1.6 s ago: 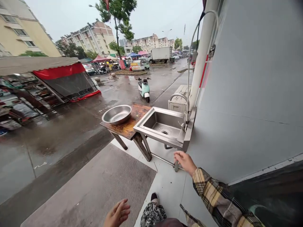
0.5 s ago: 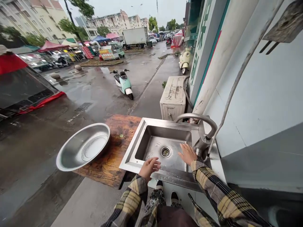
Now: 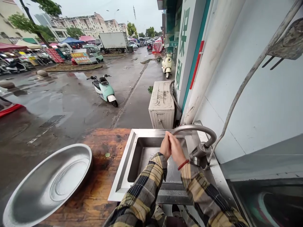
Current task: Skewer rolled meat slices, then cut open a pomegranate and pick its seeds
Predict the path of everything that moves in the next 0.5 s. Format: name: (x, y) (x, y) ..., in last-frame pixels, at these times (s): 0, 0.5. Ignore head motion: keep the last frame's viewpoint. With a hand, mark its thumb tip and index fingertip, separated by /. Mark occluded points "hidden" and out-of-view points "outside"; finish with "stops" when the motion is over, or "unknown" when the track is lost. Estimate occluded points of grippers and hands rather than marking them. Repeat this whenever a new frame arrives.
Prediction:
right hand: (170, 138)/(166, 133) (173, 147)/(172, 137)

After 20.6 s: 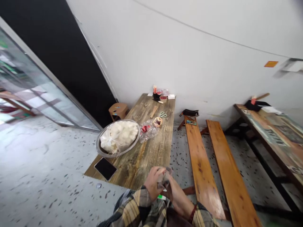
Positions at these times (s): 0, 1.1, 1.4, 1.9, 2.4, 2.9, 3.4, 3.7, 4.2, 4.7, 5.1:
brown patterned rag: (163, 180) (140, 173) (142, 174) stops
left hand: (163, 183)/(164, 169) (156, 166)/(151, 161) (156, 167)/(150, 163) (164, 143)/(160, 141) (165, 139)/(161, 137) (168, 134)/(162, 132) (167, 128)/(161, 129) (164, 119)/(159, 123) (167, 118)/(157, 121) (166, 117)/(157, 119) (166, 118)/(156, 117)

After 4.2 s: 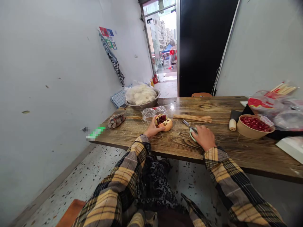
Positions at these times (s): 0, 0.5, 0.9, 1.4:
partly opened pomegranate: (163, 122) (166, 121) (168, 122) (170, 123)
green-handled scissors: (192, 129) (195, 132) (201, 139) (204, 141)
left hand: (166, 128)/(158, 115) (166, 125)/(160, 113) (166, 125)/(164, 110) (166, 125)/(168, 112)
right hand: (193, 131)/(196, 129) (195, 133)/(197, 128) (200, 140)/(200, 134) (201, 141)/(202, 137)

